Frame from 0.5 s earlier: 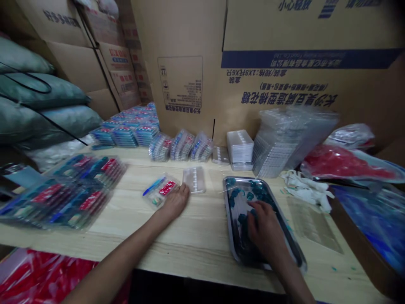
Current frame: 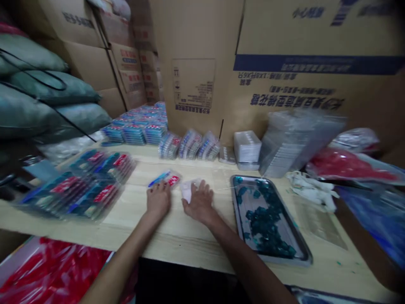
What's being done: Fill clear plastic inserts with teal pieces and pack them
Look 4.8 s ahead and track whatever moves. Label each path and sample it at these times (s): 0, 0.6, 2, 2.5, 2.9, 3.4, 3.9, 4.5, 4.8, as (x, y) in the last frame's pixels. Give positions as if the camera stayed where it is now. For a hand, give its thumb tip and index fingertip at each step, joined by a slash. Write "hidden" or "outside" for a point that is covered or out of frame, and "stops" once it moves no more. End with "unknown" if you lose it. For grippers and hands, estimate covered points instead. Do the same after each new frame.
frosted plastic tray: (191, 189) (190, 176) (187, 178) stops
clear plastic insert: (218, 181) (231, 163) (226, 209) stops
small teal square piece: hidden hidden hidden hidden hidden hidden (255, 200) (245, 205) (239, 210)
left hand: (168, 191)/(170, 185) (191, 195)/(197, 185) (222, 178)/(220, 175) (208, 195)/(210, 192) (216, 196)/(218, 195) (218, 196)/(220, 190) (253, 201)/(249, 197) (246, 212)/(243, 204) (240, 213)/(236, 211)
right hand: (185, 199)/(195, 184) (235, 172)/(233, 164) (277, 218)/(269, 205) (263, 215)/(260, 207) (262, 216)/(259, 207) (273, 205)/(269, 203) (253, 207)/(254, 194) (247, 209)/(244, 202) (239, 215)/(240, 213)

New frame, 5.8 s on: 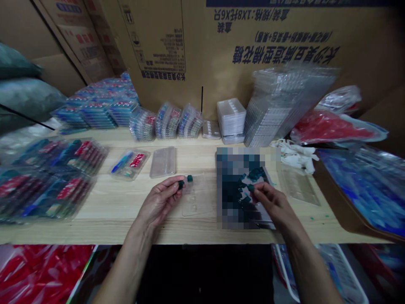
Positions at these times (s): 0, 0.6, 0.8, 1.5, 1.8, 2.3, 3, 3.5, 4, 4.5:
small teal square piece: (181, 183) (181, 188) (183, 189) (190, 182) (193, 183) (192, 177) stops
small teal square piece: (251, 187) (245, 192) (245, 193) (245, 193) (246, 191) (212, 190) (192, 183) stops
left hand: (181, 185)/(181, 177) (186, 189)/(188, 185) (188, 190)/(190, 185) (189, 183)/(195, 182) (192, 185)/(197, 182) (211, 190)/(209, 184) (192, 183)/(196, 182) (193, 185)/(196, 183) (226, 188)/(223, 183) (220, 186)/(216, 184)
right hand: (255, 189)/(256, 193) (245, 191)/(245, 194) (245, 192)/(245, 193) (245, 191)/(245, 194) (244, 191)/(244, 192) (220, 197)/(214, 195) (253, 195)/(247, 194) (253, 189)/(246, 181) (239, 188)/(238, 188) unknown

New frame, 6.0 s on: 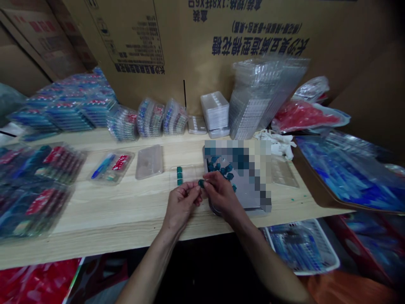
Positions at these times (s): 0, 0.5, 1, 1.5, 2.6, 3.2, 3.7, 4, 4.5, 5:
small teal square piece: (201, 183) (197, 186) (199, 192) (200, 193) (180, 192) (190, 194) (186, 187) (194, 193) (191, 196) (170, 186)
left hand: (203, 186)/(202, 188) (199, 190)/(198, 192) (199, 194)/(196, 196) (200, 200)/(198, 201) (178, 186)/(181, 183) (192, 196)/(195, 192) (187, 188)/(187, 184) (194, 192)/(193, 188) (190, 195)/(192, 190) (168, 186)/(171, 183)
right hand: (204, 183)/(203, 183) (202, 189)/(199, 191) (205, 191)/(201, 195) (205, 193)/(201, 194) (234, 184)/(229, 181) (235, 184)/(229, 180) (216, 194)/(208, 184) (198, 194)/(194, 193) (197, 198)/(192, 198) (237, 170)/(230, 164)

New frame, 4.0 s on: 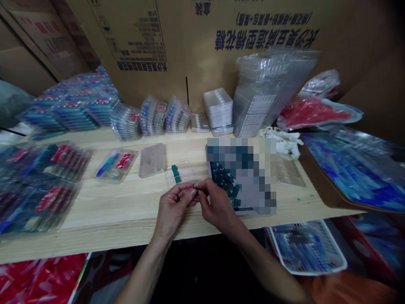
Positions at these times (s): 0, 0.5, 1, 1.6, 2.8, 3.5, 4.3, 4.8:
small teal square piece: (196, 192) (193, 194) (173, 184) (180, 185) hidden (178, 189) stops
small teal square piece: hidden hidden hidden (211, 182) (186, 190) (181, 193) (170, 188) (181, 194)
left hand: (197, 191)/(195, 187) (193, 194)/(194, 189) (170, 185)/(173, 181) (179, 185)/(184, 184) (184, 190)/(182, 184) (179, 192)/(179, 189) (171, 188)/(170, 184) (182, 196)/(186, 196)
right hand: (200, 193)/(197, 192) (199, 196)/(194, 197) (240, 169)/(233, 163) (210, 188)/(208, 182) (197, 192)/(190, 184) (193, 196)/(186, 186) (194, 208)/(185, 195) (192, 212)/(183, 198)

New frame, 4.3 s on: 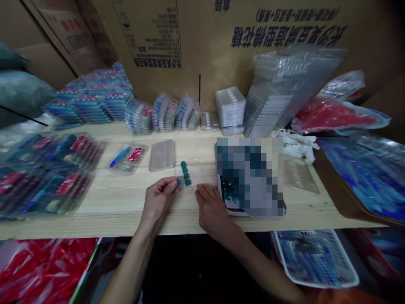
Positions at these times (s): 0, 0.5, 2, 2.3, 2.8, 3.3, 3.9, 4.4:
clear plastic insert: (193, 176) (193, 176) (193, 176) (195, 178) (164, 168) (165, 196) (190, 168) (196, 174)
blister pack with blue pen and red piece: hidden hidden (134, 182) (157, 197) stops
small teal square piece: (184, 164) (184, 164) (184, 164) (183, 169) (155, 149) (163, 178) (194, 151) (201, 156)
small teal square piece: (185, 170) (185, 170) (185, 170) (186, 173) (155, 160) (160, 185) (189, 156) (196, 162)
small teal square piece: (187, 176) (187, 176) (187, 176) (189, 178) (154, 169) (157, 191) (186, 161) (192, 166)
small teal square piece: (188, 182) (188, 182) (188, 182) (191, 183) (151, 179) (152, 200) (180, 166) (187, 172)
small teal square piece: (179, 182) (189, 189) (192, 195) (194, 187) (151, 188) (149, 207) (175, 172) (182, 177)
left hand: (180, 182)/(179, 179) (190, 192)/(194, 192) (142, 194)/(122, 179) (170, 209)/(152, 193) (149, 177)/(147, 162) (151, 193)/(151, 183) (153, 208)/(156, 211) (160, 213)/(156, 214)
right hand: (202, 204)/(193, 191) (199, 208)/(191, 193) (207, 204)/(198, 206) (209, 197)/(200, 199) (182, 163)/(175, 150) (176, 185)/(173, 177) (204, 161)/(206, 154) (212, 166)/(212, 160)

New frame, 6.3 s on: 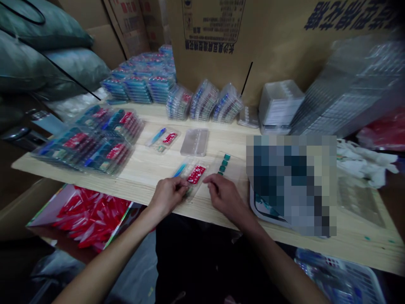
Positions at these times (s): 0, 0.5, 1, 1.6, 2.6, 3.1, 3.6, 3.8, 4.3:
blister pack with blue pen and red piece: (190, 177) (190, 177) (190, 177) (190, 177) (190, 177) (190, 177) (190, 177) (190, 177) (188, 168)
left hand: (188, 187)/(189, 189) (180, 187)/(181, 187) (176, 192)/(183, 187) (175, 192)/(181, 192) (179, 188)/(185, 190) (176, 180)/(174, 183) (178, 181)/(177, 183) (180, 184)/(180, 187) (175, 198)/(188, 190)
right hand: (211, 186)/(204, 183) (198, 202)/(186, 192) (199, 195)/(183, 182) (195, 195)/(184, 192) (197, 193)/(186, 185) (195, 196)/(184, 190) (195, 196)/(182, 190) (210, 189)/(197, 182) (239, 193)/(233, 184)

